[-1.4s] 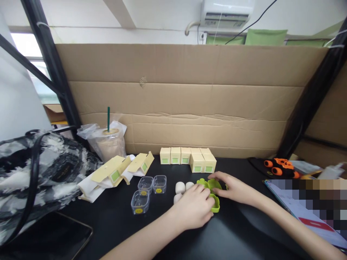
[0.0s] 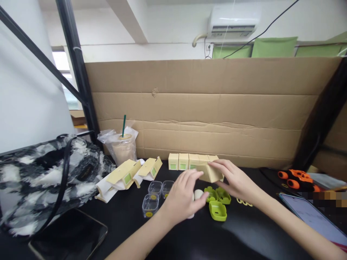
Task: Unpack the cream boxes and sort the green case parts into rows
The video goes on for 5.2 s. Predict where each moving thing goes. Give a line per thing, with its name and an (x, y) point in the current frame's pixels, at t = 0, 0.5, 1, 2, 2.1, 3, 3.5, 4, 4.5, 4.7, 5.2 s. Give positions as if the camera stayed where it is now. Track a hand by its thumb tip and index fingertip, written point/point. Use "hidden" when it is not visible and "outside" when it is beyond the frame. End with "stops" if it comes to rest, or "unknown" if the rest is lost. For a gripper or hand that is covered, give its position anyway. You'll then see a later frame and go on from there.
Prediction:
cream box with green label: (210, 172) (216, 197) (210, 190) (208, 181) (208, 181) (200, 173) (210, 182) (190, 162) (164, 147) (166, 149) (180, 154)
green case shell: hidden hidden hidden (218, 202) (219, 203) (221, 254) stops
clear plastic cup with yellow sticker: hidden hidden hidden hidden hidden hidden (219, 188) (229, 174) (166, 203) (166, 205) (171, 200)
yellow loop strap: hidden hidden hidden (228, 216) (229, 215) (227, 247) outside stops
left hand: (207, 194)/(204, 175) (213, 207)/(222, 186) (203, 197)/(212, 182) (206, 195)/(212, 197) (205, 195)/(210, 198) (197, 186)/(203, 190) (205, 194)/(209, 197) (183, 170)/(185, 164) (171, 158)/(153, 150) (173, 158)/(155, 150) (183, 164)/(167, 153)
right hand: (217, 178)/(208, 165) (230, 202)/(223, 194) (235, 213)/(227, 207) (231, 214)/(225, 212) (231, 214)/(226, 213) (235, 207)/(227, 196) (222, 212)/(218, 200) (239, 180)/(235, 180) (165, 202)/(171, 204) (164, 206)/(170, 208) (189, 183)/(194, 172)

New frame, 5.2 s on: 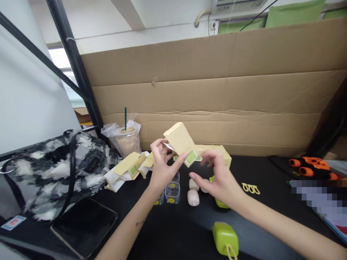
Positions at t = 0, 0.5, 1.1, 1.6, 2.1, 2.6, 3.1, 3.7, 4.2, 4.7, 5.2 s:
cream box with green label: (181, 144) (205, 164) (208, 165) (209, 186) (215, 175) (161, 146) (153, 148) stops
green case shell: (225, 238) (225, 238) (225, 238) (225, 238) (225, 238) (225, 238) (225, 238) (224, 237) (221, 206) (215, 196) (214, 208)
white rounded insert: hidden hidden hidden hidden hidden hidden hidden hidden (211, 208) (207, 198) (210, 214)
yellow loop strap: (231, 253) (231, 253) (231, 253) (231, 253) (231, 253) (231, 253) (231, 253) (229, 249) (230, 198) hidden hidden
left hand: (186, 155)/(169, 143) (203, 165)/(194, 165) (203, 163)/(203, 165) (210, 170)/(207, 169) (223, 204)/(219, 174) (155, 153)/(163, 145) (157, 159)/(156, 149) (197, 175)/(200, 158) (210, 186)/(223, 217) (223, 204)/(217, 194) (226, 229)/(210, 201)
right hand: (192, 173)/(198, 161) (222, 191)/(220, 180) (240, 195)/(230, 202) (231, 200)/(217, 199) (233, 187)/(224, 186) (227, 186)/(218, 178) (230, 214)/(224, 212) (239, 257)/(219, 227) (237, 213)/(212, 193) (221, 211)/(211, 195) (228, 224)/(208, 213)

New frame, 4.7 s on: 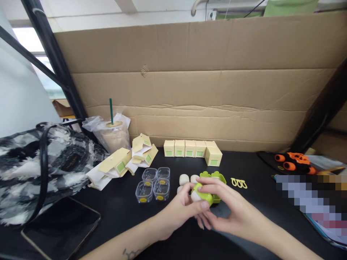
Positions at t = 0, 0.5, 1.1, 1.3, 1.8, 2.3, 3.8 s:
green case shell: (203, 194) (201, 206) (204, 208) (203, 208) (205, 214) (232, 174) (206, 192)
white rounded insert: (196, 196) (198, 212) (200, 218) (200, 217) (202, 225) (199, 190) hidden
left hand: (211, 202)/(206, 191) (213, 226)/(198, 199) (212, 230)/(203, 197) (214, 227)/(205, 182) (208, 243)/(210, 194) (199, 204)/(200, 189) (211, 199)/(208, 194)
right hand: (209, 209)/(199, 193) (215, 221)/(195, 211) (215, 223)/(199, 203) (213, 221)/(197, 201) (220, 232)/(194, 219) (229, 184)/(229, 164) (212, 191)/(210, 191)

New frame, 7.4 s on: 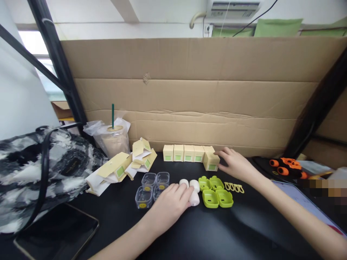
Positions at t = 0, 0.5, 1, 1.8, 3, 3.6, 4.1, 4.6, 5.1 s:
cream box with green label: (211, 160) (212, 159) (202, 201) (194, 196) (193, 186) (182, 174) (182, 174) (193, 184) (180, 169)
green case with yellow loop: hidden hidden hidden hidden (203, 203) (231, 186) (213, 229) stops
clear plastic cup with yellow sticker: hidden hidden hidden hidden hidden hidden hidden (201, 191) (213, 174)
left hand: (190, 199)/(193, 191) (192, 206)/(194, 190) (201, 217)/(202, 186) (192, 208)/(195, 190) (183, 198)/(192, 209) (175, 184)/(178, 186) (174, 184)/(180, 186) (187, 193)/(191, 200) (173, 179)/(174, 174)
right hand: (216, 162)/(214, 157) (214, 163)/(211, 153) (208, 208)/(200, 189) (221, 232)/(214, 227) (217, 218)/(214, 224) (236, 185)/(236, 188) (219, 201)/(214, 199) (206, 211)/(198, 196) (218, 176)/(218, 180)

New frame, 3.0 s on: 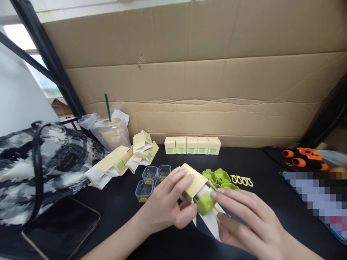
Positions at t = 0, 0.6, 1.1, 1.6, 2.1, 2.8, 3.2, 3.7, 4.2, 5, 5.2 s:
cream box with green label: (194, 183) (181, 170) (182, 170) (195, 181) (178, 166) (133, 142) (158, 151) (207, 176) (206, 177) (214, 182) (217, 187)
green case with yellow loop: (205, 201) (240, 185) (218, 230) stops
clear plastic cup with yellow sticker: hidden hidden hidden (203, 187) (217, 169) hidden hidden (153, 163) stops
left hand: (183, 195)/(193, 207) (175, 179)/(178, 183) (174, 179)/(180, 182) (188, 190)/(193, 196) (172, 174)/(172, 170) (149, 153)/(118, 148) (165, 161)/(146, 150) (213, 178)/(198, 168) (204, 174)/(198, 172) (215, 188)/(196, 172) (210, 183)/(198, 174)
right hand: (221, 218)/(218, 223) (246, 182)/(245, 185) (224, 198)/(219, 196) (209, 209)/(200, 192) (224, 172)/(223, 176) (150, 160)/(149, 155) (178, 158)/(174, 143) (230, 203)/(217, 197) (240, 221)/(228, 225) (241, 219)/(222, 219) (230, 225)/(220, 228)

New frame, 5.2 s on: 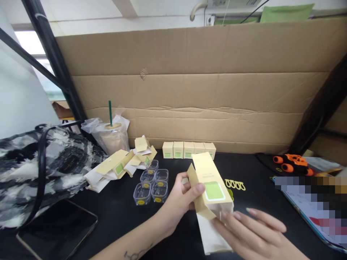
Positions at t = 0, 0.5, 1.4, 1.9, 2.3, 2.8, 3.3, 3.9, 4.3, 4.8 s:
cream box with green label: (210, 186) (202, 198) (121, 151) (117, 150) (119, 153) (127, 152) (128, 155) stops
green case with yellow loop: (210, 226) (210, 226) (210, 226) (210, 226) (210, 226) (211, 225) (214, 210) (212, 217) (208, 220) (210, 223)
left hand: (204, 184)/(194, 176) (206, 186)/(192, 172) (100, 172)/(109, 165) (101, 164)/(119, 156) (110, 168)/(126, 156) (127, 165)/(130, 153) (193, 194)/(195, 187) (226, 234)/(209, 211) (219, 241)/(206, 199) (216, 252)/(208, 190)
right hand: (222, 223)/(213, 226) (238, 216)/(217, 212) (238, 205)/(228, 204) (236, 207)/(225, 206) (233, 213)/(219, 209) (215, 237)/(203, 221) (224, 219)/(216, 195) (225, 227)/(211, 210) (224, 228)/(209, 220) (229, 237)/(218, 232)

